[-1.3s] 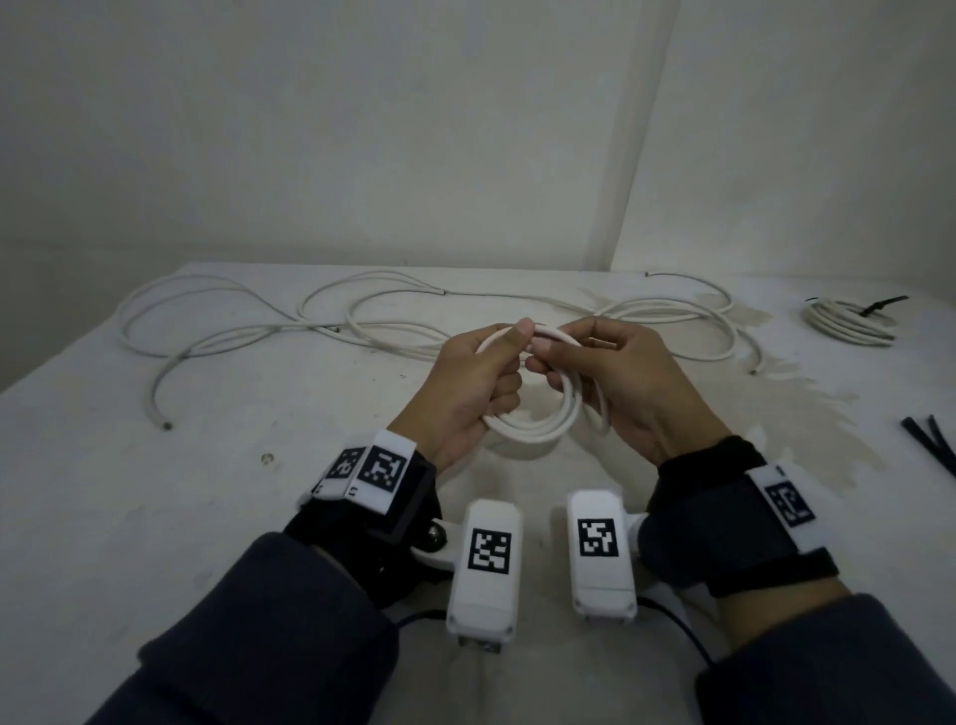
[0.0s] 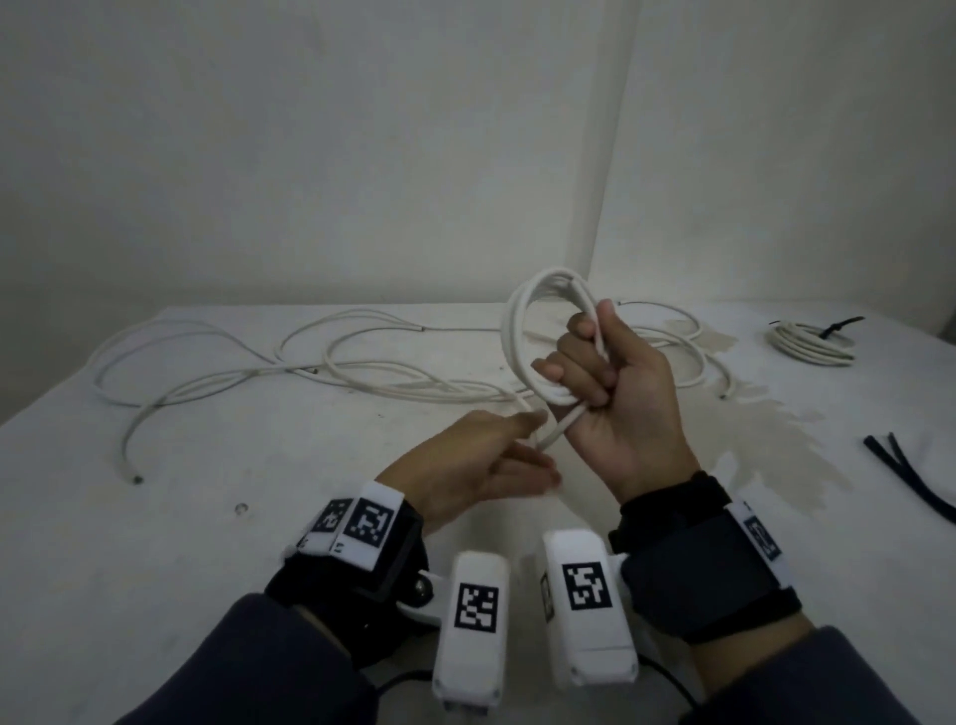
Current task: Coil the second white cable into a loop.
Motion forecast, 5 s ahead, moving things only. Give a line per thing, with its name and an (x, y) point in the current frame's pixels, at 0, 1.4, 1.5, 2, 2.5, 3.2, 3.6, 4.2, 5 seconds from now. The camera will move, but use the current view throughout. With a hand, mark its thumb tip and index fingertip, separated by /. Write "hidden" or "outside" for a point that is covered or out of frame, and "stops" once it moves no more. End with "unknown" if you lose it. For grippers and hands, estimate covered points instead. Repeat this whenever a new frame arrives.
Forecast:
white cable: (550, 341) (514, 391) (514, 396) (516, 404) (519, 383) (507, 390) (520, 389) (505, 385) (598, 361)
left hand: (548, 416)/(555, 435) (500, 361)/(524, 358) (500, 359)/(523, 366) (508, 340)/(510, 383) (575, 319)/(534, 372) (535, 339)/(515, 377) (573, 336)/(525, 339) (499, 303)/(496, 341) (438, 370)/(429, 343)
right hand: (597, 300)/(588, 333) (525, 396)/(520, 320) (518, 399)/(519, 312) (524, 404)/(510, 307) (521, 363)/(539, 266) (502, 366)/(501, 293) (536, 351)/(558, 372) (526, 330)/(519, 372) (657, 325)/(641, 349)

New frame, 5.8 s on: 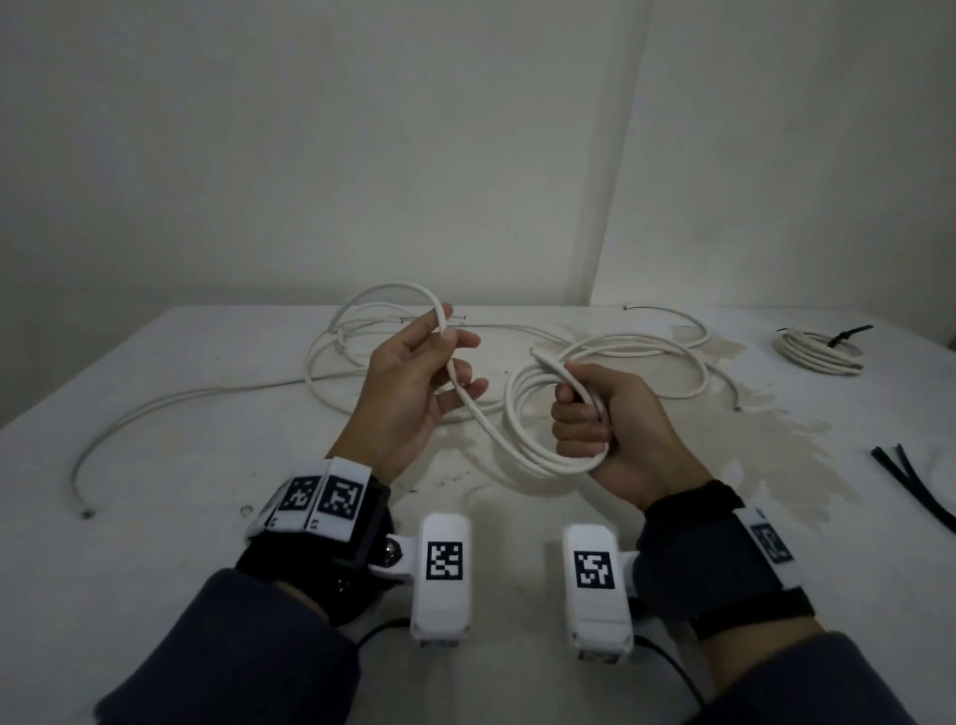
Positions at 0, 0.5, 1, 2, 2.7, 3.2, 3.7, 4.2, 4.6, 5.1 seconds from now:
white cable: (541, 411) (524, 439) (522, 421) (494, 412) (484, 423) (478, 421) (468, 396) (492, 406) (535, 377) (526, 387)
left hand: (456, 330)/(462, 305) (510, 361)/(534, 333) (550, 355)/(574, 350) (503, 363)/(513, 380) (496, 362)/(518, 380) (493, 367)/(509, 378) (444, 329)/(468, 338) (463, 336)/(484, 361) (460, 333)/(496, 371) (452, 361)/(435, 325)
right hand: (564, 364)/(570, 395) (526, 387)/(540, 422) (531, 371)/(561, 367) (525, 361)/(559, 385) (539, 343)/(539, 353) (579, 327)/(576, 327) (513, 380)/(520, 391) (536, 340)/(479, 405) (583, 323)/(582, 366) (587, 339)/(576, 379)

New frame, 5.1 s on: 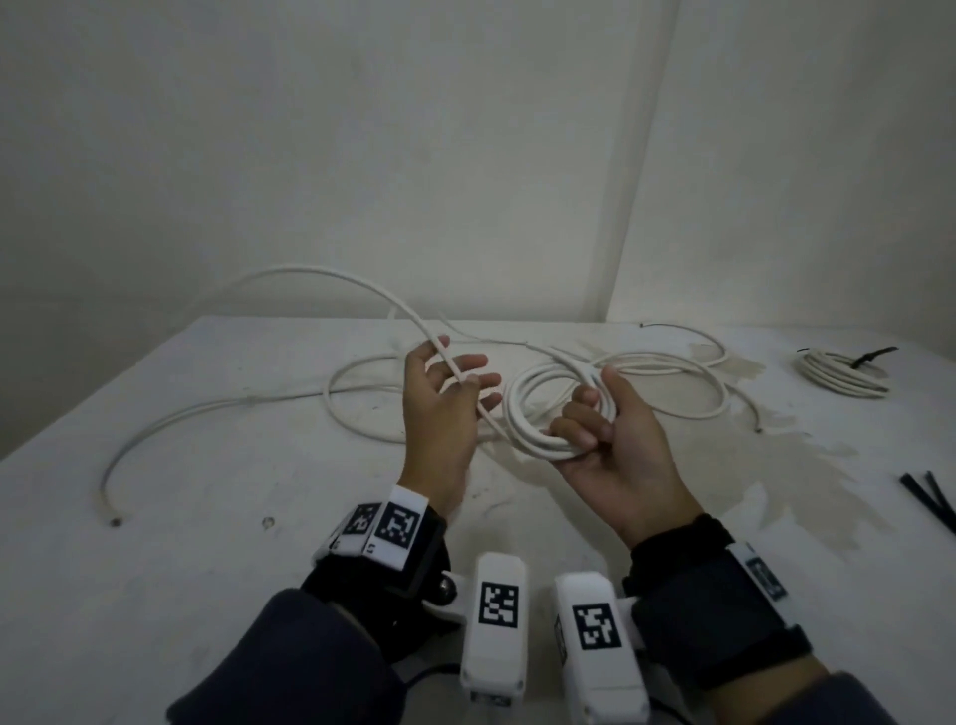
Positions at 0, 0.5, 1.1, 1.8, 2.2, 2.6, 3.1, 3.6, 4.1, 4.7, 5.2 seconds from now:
white cable: (547, 407) (541, 411) (535, 434) (535, 443) (514, 433) (502, 431) (512, 418) (493, 404) (485, 407) (524, 406) (461, 404)
left hand: (473, 378)/(456, 343) (450, 351)/(464, 345) (504, 378)/(519, 367) (513, 395)/(559, 382) (496, 364)/(509, 385) (507, 359)/(525, 371) (500, 344)/(524, 348) (441, 343)/(465, 351) (445, 341)/(474, 349) (478, 347)/(508, 350) (412, 350)/(433, 359)
right hand: (608, 360)/(599, 400) (591, 368)/(582, 397) (559, 382)/(553, 410) (555, 383)/(541, 408) (541, 371)/(505, 395) (552, 381)/(545, 364) (586, 350)/(585, 340) (544, 387)/(546, 393) (532, 415)/(527, 407) (531, 416)/(522, 427) (555, 388)/(545, 385)

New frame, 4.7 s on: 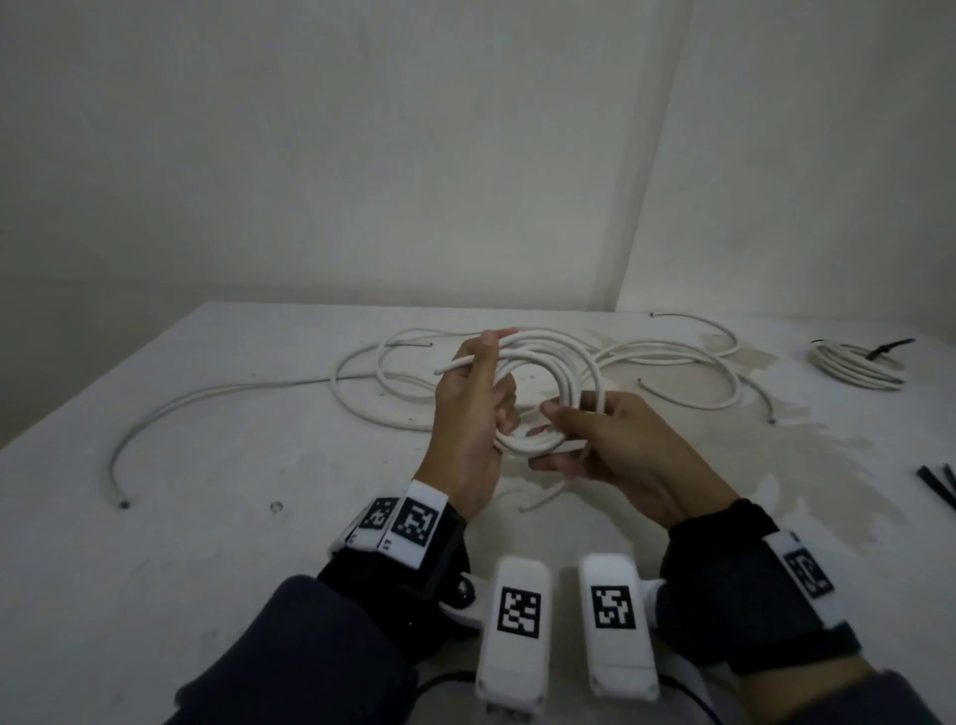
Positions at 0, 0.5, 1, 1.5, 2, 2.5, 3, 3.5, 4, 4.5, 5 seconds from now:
white cable: (535, 393) (471, 391) (486, 392) (487, 388) (530, 376) (569, 377) (583, 378) (601, 373) (539, 423) (529, 428) (518, 410)
left hand: (488, 332)/(519, 336) (421, 335)/(443, 344) (439, 338)/(461, 348) (447, 338)/(468, 347) (465, 334)/(491, 361) (524, 354)/(552, 370) (509, 335)/(519, 343) (545, 392)/(543, 382) (531, 349)/(531, 383) (545, 368)/(526, 390) (508, 345)/(499, 372)
right hand: (541, 403)/(532, 414) (567, 374)/(557, 372) (536, 413)/(548, 399) (534, 389)/(526, 402) (554, 378)/(543, 395) (611, 358)/(602, 327) (626, 348)/(611, 324) (649, 342)/(642, 333) (571, 360)/(544, 360) (573, 381)/(553, 376) (579, 378)/(568, 377)

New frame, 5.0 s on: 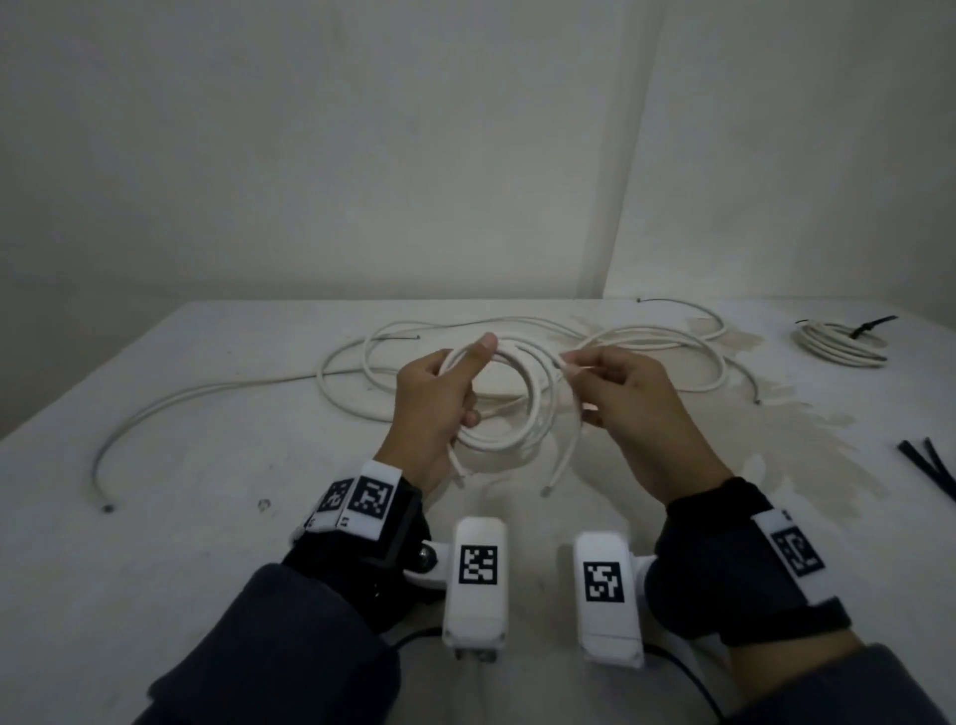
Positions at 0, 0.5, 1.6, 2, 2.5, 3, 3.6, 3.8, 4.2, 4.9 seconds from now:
white cable: (505, 399) (506, 404) (508, 389) (516, 380) (498, 371) (516, 366) (527, 417) (519, 432) (522, 422) (525, 427)
left hand: (493, 335)/(485, 362) (482, 335)/(493, 368) (470, 332)/(501, 360) (519, 356)/(525, 382) (496, 339)/(505, 371) (501, 349)/(510, 370) (522, 361)/(525, 377) (527, 359)/(531, 389) (512, 346)/(523, 370) (504, 355)/(520, 374)
right hand: (565, 365)/(554, 364) (549, 378)/(553, 379) (533, 380)/(536, 342) (554, 373)/(551, 342) (500, 437)/(520, 366) (538, 390)/(546, 341) (554, 411)/(534, 358) (537, 421)/(520, 362) (532, 392)/(546, 364) (531, 390)/(513, 356)

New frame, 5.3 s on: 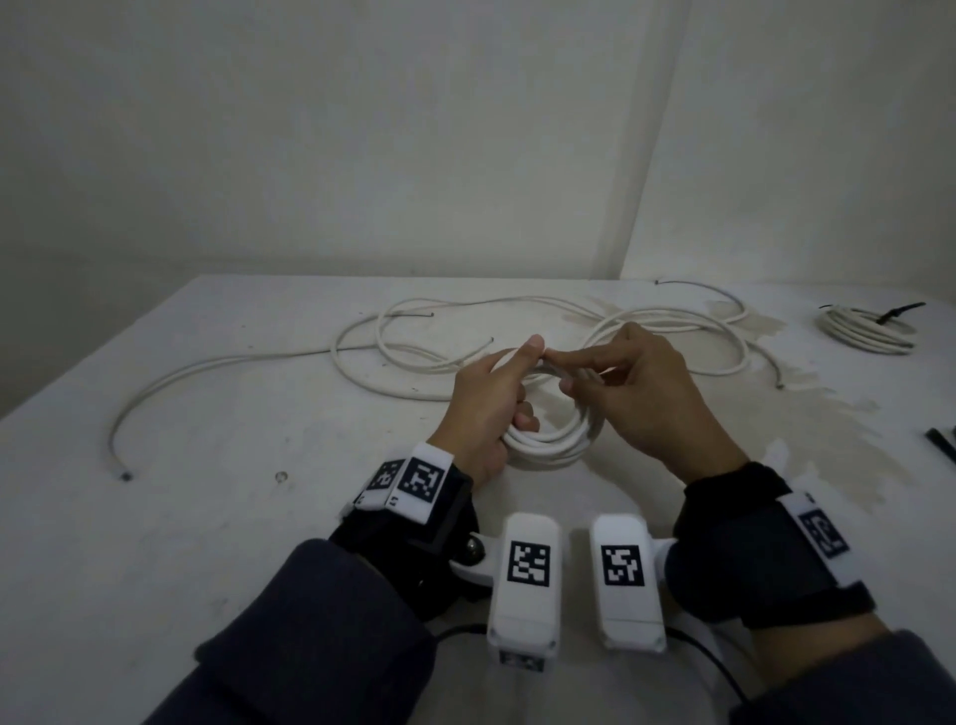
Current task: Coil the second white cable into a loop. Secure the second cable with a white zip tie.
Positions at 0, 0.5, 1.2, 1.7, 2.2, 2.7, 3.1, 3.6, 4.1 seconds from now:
white cable: (548, 408) (546, 411) (554, 398) (566, 417) (569, 419) (573, 440) (645, 447) (686, 455) (674, 447)
left hand: (538, 336)/(547, 358) (550, 345)/(543, 370) (533, 333)/(539, 358) (548, 354)/(589, 362) (571, 367)/(583, 362) (571, 393)/(588, 395) (633, 402)/(657, 404) (675, 412)/(696, 411) (649, 408)/(688, 409)
right hand: (556, 374)/(548, 330) (559, 386)/(547, 383) (563, 375)/(573, 355) (571, 385)/(581, 369) (570, 369)/(580, 359) (578, 398)/(578, 386) (945, 413)/(940, 406) outside (899, 349)/(882, 351)

